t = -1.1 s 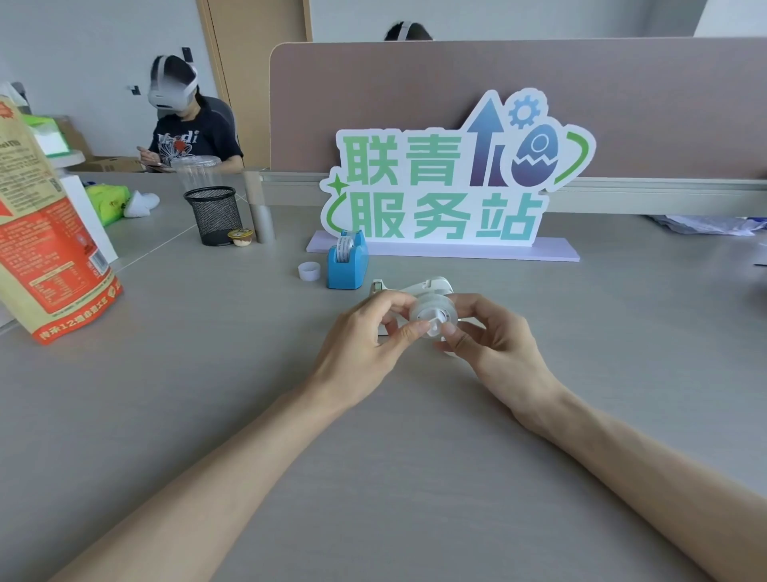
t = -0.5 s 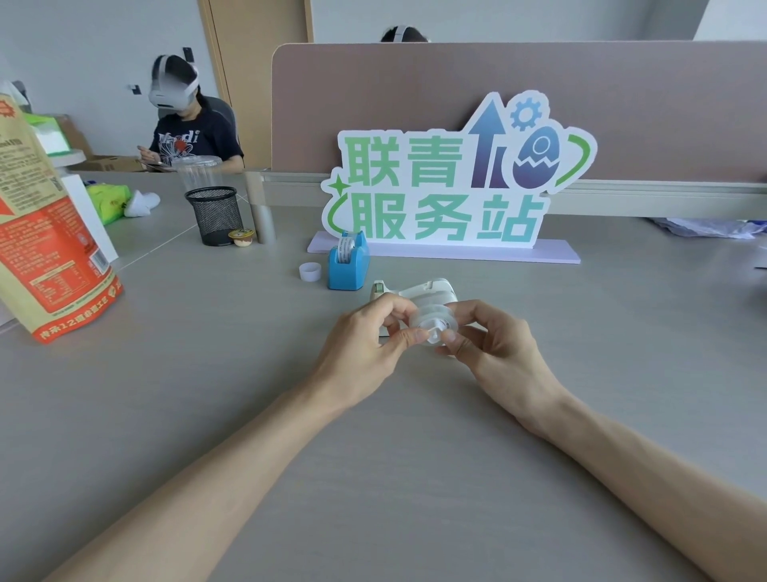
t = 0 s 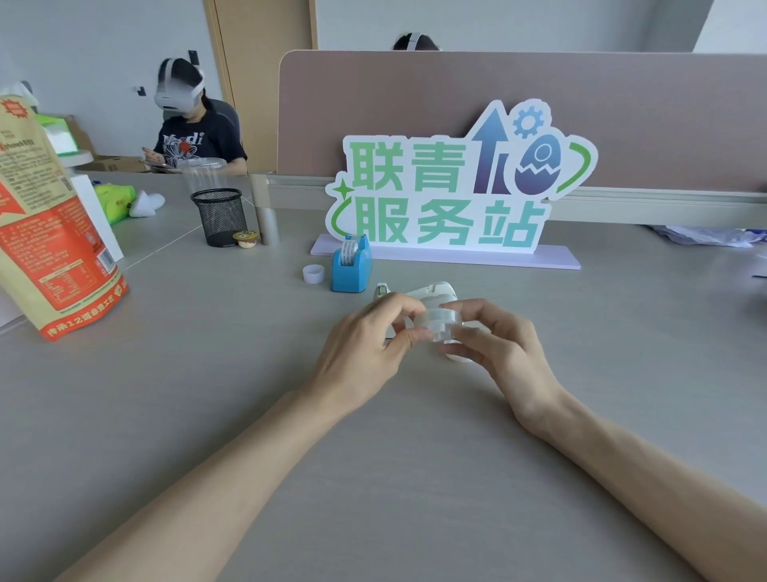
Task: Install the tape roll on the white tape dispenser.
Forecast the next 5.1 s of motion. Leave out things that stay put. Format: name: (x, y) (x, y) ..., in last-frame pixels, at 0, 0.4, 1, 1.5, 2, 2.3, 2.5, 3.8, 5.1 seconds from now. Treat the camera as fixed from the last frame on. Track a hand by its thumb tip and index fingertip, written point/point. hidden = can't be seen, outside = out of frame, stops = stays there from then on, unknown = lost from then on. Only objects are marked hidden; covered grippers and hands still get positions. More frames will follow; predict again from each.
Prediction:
clear tape roll with hub: (436, 322) (439, 320) (445, 315) (452, 313) (447, 283) (443, 281) (438, 285) (432, 294) (433, 294)
left hand: (430, 329)/(421, 319) (419, 325)/(428, 306) (429, 330)/(418, 307) (402, 304)/(402, 306) (396, 282)/(397, 282) (396, 280)/(397, 282) (399, 284)/(400, 286) (397, 286)/(395, 289) (340, 283)/(348, 285)
right hand: (451, 327)/(439, 322) (453, 317)/(444, 306) (450, 325)/(450, 302) (470, 314)/(474, 281) (471, 283)/(459, 260) (465, 283)/(451, 261) (461, 286)/(444, 269) (455, 292)/(435, 283) (439, 300)/(430, 280)

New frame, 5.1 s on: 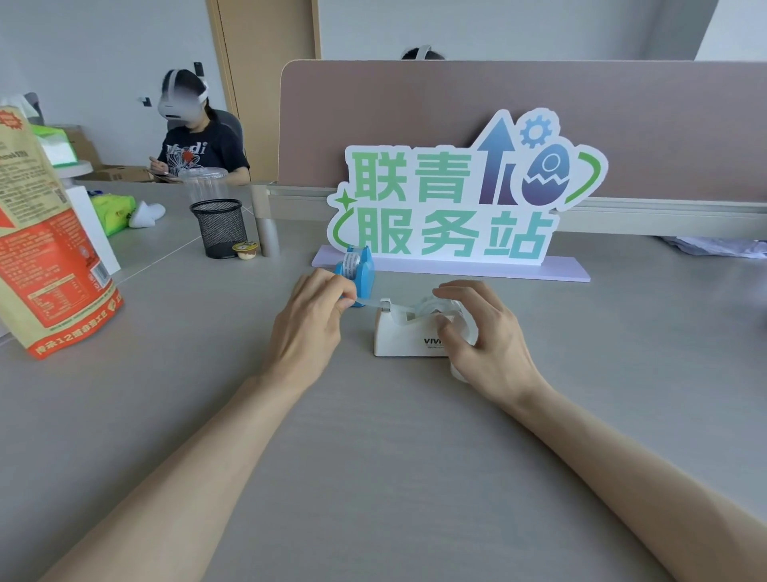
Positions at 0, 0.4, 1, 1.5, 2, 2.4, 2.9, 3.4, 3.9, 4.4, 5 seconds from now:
clear tape roll with hub: (439, 311) (437, 310) (436, 311) (437, 309) (436, 310) (436, 310) (436, 310) (435, 307) (426, 313) (421, 292) (422, 270)
white tape dispenser: (419, 335) (419, 335) (419, 335) (419, 335) (419, 335) (419, 335) (419, 335) (420, 332) (421, 330) (419, 307) (422, 286)
left hand: (341, 299)/(350, 301) (327, 302)/(340, 302) (328, 309)/(337, 313) (326, 298)/(335, 298) (318, 318)/(334, 317) (340, 334)/(353, 334) (364, 337)/(365, 335) (355, 341)/(366, 341) (410, 365)/(400, 324) (416, 327)/(415, 310) (407, 306)/(396, 304)
right hand: (445, 318)/(435, 296) (450, 319)/(439, 295) (453, 316)/(440, 297) (454, 316)/(441, 296) (454, 317)/(439, 298) (455, 319)/(440, 301) (451, 320)/(439, 299) (440, 334)/(443, 292) (440, 309)/(445, 296) (424, 313)/(430, 292) (453, 312)/(445, 322)

